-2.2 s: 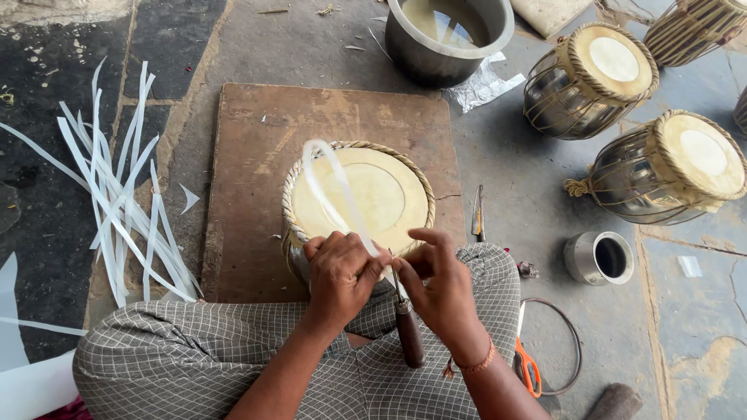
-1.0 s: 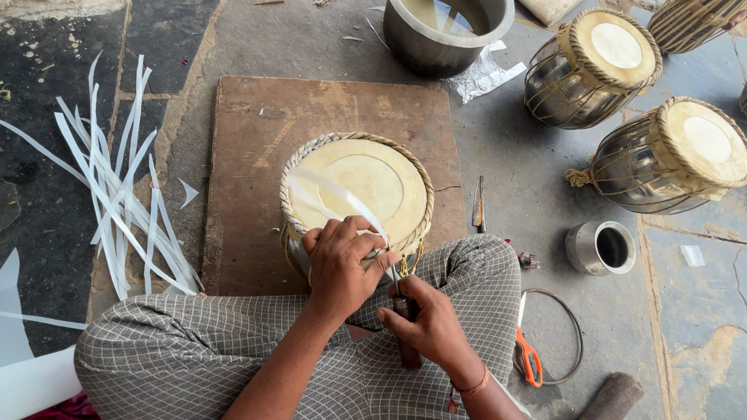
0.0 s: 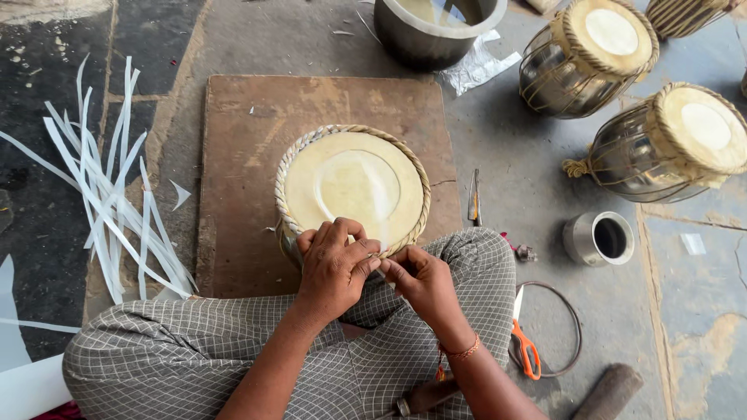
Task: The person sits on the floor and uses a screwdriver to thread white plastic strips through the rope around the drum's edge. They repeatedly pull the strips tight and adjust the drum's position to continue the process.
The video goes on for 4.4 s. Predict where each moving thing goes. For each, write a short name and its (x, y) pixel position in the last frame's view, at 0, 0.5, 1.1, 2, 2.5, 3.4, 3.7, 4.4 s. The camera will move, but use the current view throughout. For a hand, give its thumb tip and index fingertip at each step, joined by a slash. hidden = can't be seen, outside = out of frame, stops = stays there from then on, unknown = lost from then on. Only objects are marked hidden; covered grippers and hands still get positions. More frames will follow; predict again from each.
tabla drum with braided rim: (353, 195) (356, 196) (352, 196) (357, 196) (349, 200) (351, 192) (354, 195) (365, 204)
wooden-handled screwdriver: (416, 402) (416, 402) (416, 402) (416, 402) (459, 367) (349, 183) (351, 193) (363, 218)
white plastic strip: (447, 334) (450, 348) (411, 342) (400, 366) (400, 366) (400, 366) (400, 366) (367, 289)
white plastic strip: (338, 163) (455, 334) (428, 347) (414, 352) (414, 352) (414, 352) (414, 352) (374, 299)
left hand: (379, 261)/(380, 249) (382, 269)/(380, 266) (374, 269)/(376, 255) (372, 282)/(374, 261) (353, 247)/(353, 236) (342, 235)/(344, 222) (341, 233)/(341, 221) (350, 274)/(337, 291)
right hand: (381, 265)/(389, 269) (517, 384)/(522, 376) (394, 298)/(398, 295) (401, 331)/(412, 310) (479, 382)/(466, 357) (341, 179)/(356, 151) (342, 179)/(353, 160) (364, 310)/(375, 302)

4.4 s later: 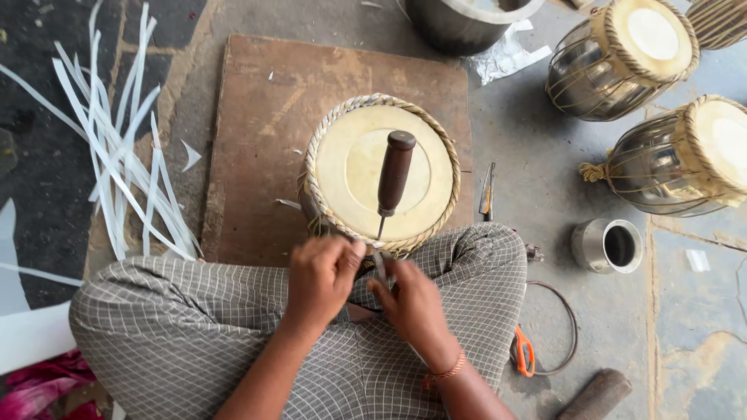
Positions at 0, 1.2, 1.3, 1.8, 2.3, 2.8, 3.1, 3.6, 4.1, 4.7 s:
white plastic strip: (373, 266) (324, 357) (322, 366) (333, 358) (328, 325) (325, 332) (323, 333) (324, 330) (324, 331) (323, 349)
white plastic strip: (383, 274) (411, 321) stops
left hand: (365, 245)/(350, 261) (388, 313)/(398, 292) (399, 329)/(410, 312) (387, 336)/(388, 338) (350, 265)/(353, 262) (351, 256)/(352, 256) (351, 254)/(351, 255) (349, 254)/(348, 256) (350, 253)/(349, 254) (362, 255)/(356, 256)
right hand: (372, 283)/(383, 277) (431, 337)/(430, 330) (403, 335)/(405, 326) (392, 302)/(388, 295) (326, 347)/(339, 362) (322, 357)/(344, 371) (323, 362)/(339, 371) (323, 361)/(338, 373) (321, 361)/(337, 372) (333, 354)/(347, 347)

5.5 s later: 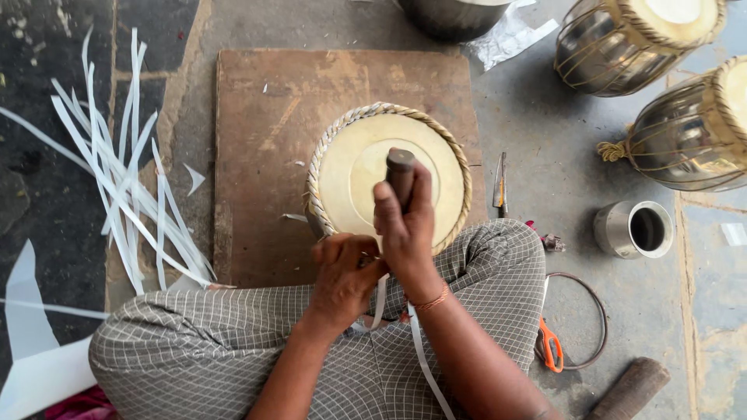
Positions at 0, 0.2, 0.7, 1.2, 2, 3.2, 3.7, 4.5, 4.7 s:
tabla drum with braided rim: (389, 182) (386, 186) (394, 193) (382, 187) (387, 188) (380, 189) (369, 185) (376, 193) (385, 185)
wooden-handled screwdriver: (398, 201) (392, 194) (554, 119) (425, 397) (425, 397) (457, 339) (431, 195) (399, 219) (413, 215)
white plastic strip: (378, 309) (375, 310) (375, 310) (375, 310) (399, 166) (432, 159) stops
left hand: (382, 268)/(397, 260) (388, 266)/(402, 260) (381, 270)/(395, 271) (377, 256)/(382, 248) (383, 275)/(384, 260) (386, 256)/(380, 242) (387, 244)/(380, 243) (386, 250)/(376, 239) (395, 279)/(385, 257)
right hand: (386, 172)/(385, 153) (401, 158)/(371, 142) (560, 110)/(513, 118) (406, 264)/(410, 245) (402, 259)/(407, 242) (465, 369)/(436, 326) (459, 179)/(473, 158) (414, 170)/(403, 189) (420, 269)/(423, 270)

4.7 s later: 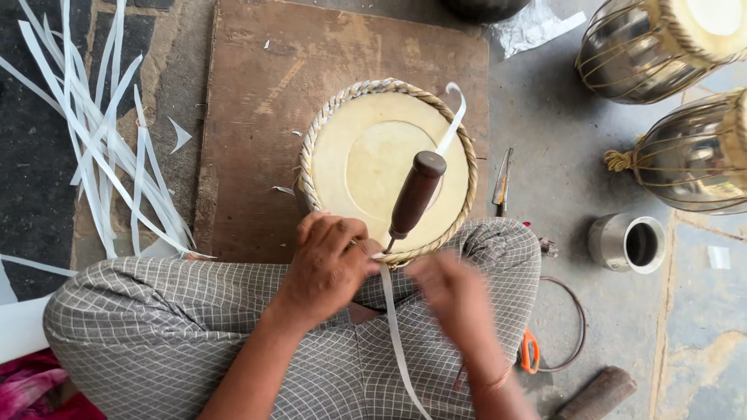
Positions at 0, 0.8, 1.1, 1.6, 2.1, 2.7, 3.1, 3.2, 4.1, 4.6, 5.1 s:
tabla drum with braided rim: (388, 171) (402, 185) (402, 185) (402, 185) (402, 185) (402, 185) (402, 185) (402, 185) (402, 185) (401, 176) (389, 169)
wooden-handled screwdriver: (411, 205) (411, 205) (411, 205) (411, 205) (411, 205) (411, 205) (411, 205) (411, 205) (416, 214) (416, 196) (447, 150)
white plastic strip: (398, 344) (372, 281) (399, 336) (406, 395) (392, 379) (356, 363) (359, 361) (358, 368) (387, 415) (360, 385) (360, 385)
left hand: (386, 272)/(378, 249) (366, 279)/(373, 293) (349, 276)/(364, 284) (396, 341)/(404, 340) (397, 348)/(396, 347) (366, 266)/(361, 262) (377, 274)/(371, 269) (378, 274)/(372, 270) (378, 274)/(368, 270) (396, 262)/(415, 254) (398, 264)/(411, 256)
right hand: (413, 265)/(416, 265) (374, 374)/(369, 372) (479, 336)/(474, 337) (423, 339)/(424, 327) (403, 291)/(403, 294) (339, 384)/(358, 387) (336, 388)/(351, 389) (345, 391)/(354, 376) (413, 175)/(406, 159) (424, 157)/(402, 118) (486, 60)/(450, 41)

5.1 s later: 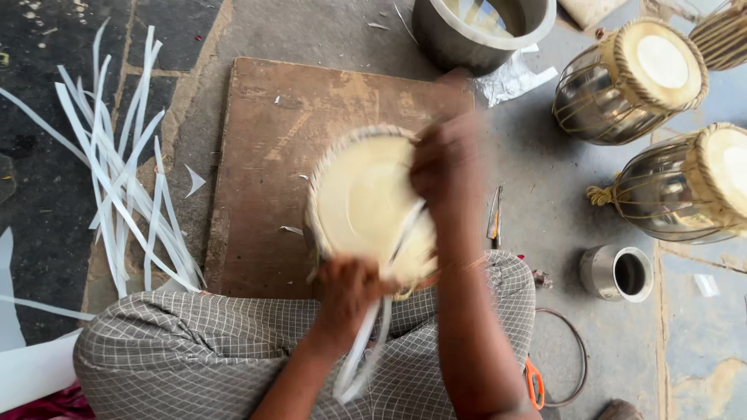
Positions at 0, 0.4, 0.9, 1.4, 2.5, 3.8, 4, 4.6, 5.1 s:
wooden-handled screwdriver: (426, 192) (422, 301) (418, 409) (418, 409) (418, 409) (450, 224) (438, 231) (467, 294) (454, 352)
white plastic strip: (350, 385) (350, 385) (381, 390) (494, 197) (453, 224) (438, 219) stops
left hand: (390, 297)/(402, 288) (387, 297)/(395, 288) (383, 291)/(382, 286) (386, 306)/(381, 287) (391, 305)/(382, 284) (393, 299)/(397, 285) (394, 306)/(395, 286) (388, 303)/(380, 304) (393, 306)/(387, 292)
right hand: (450, 124)/(423, 110) outside/(423, 414) (414, 270)/(408, 271) (423, 282)/(417, 266) (486, 200)/(478, 214) (496, 211)/(499, 201) (500, 232)/(491, 216) (501, 325)/(465, 295) (462, 382)/(452, 343)

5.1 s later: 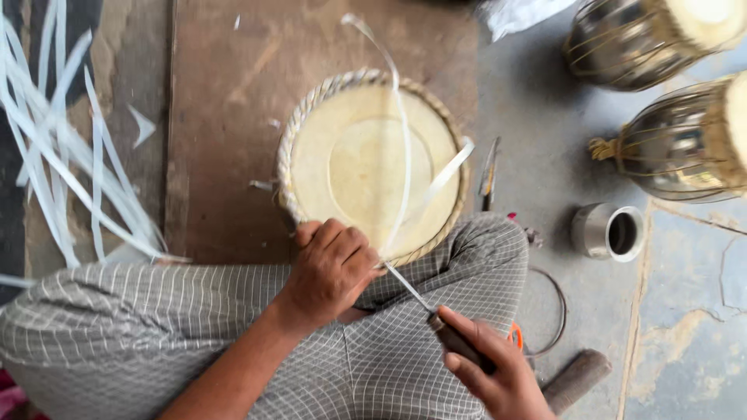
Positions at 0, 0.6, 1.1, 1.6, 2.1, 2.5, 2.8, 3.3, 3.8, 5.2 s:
tabla drum with braided rim: (373, 169) (377, 176) (389, 182) (387, 184) (387, 184) (387, 184) (387, 184) (387, 184) (387, 184) (382, 178)
wooden-handled screwdriver: (447, 330) (425, 339) (419, 338) (427, 368) (427, 368) (427, 368) (427, 368) (427, 368) (412, 354) (432, 393)
white plastic strip: (406, 134) (406, 134) (406, 134) (406, 134) (448, 273) (369, 296) (394, 285) (367, 169) (367, 143) (446, 256)
white plastic strip: (438, 184) (438, 184) (438, 184) (438, 184) (438, 184) (438, 184) (438, 184) (438, 184) (438, 184) (396, 211)
left hand: (381, 273)/(375, 259) (385, 258)/(376, 248) (385, 262)/(386, 249) (405, 256)/(404, 251) (371, 242)/(353, 238) (401, 335)/(405, 320) (441, 365)/(438, 346) (393, 271)/(380, 269) (384, 249)/(365, 246) (373, 253)/(370, 244)
right hand: (450, 352)/(443, 310) (406, 347)/(415, 296) (405, 322)/(391, 287) (449, 299)/(420, 301) (468, 353)/(449, 352) (424, 355)/(417, 358) (429, 353)/(419, 352) (424, 326)/(425, 304) (387, 328)/(381, 293) (432, 386)/(425, 368)

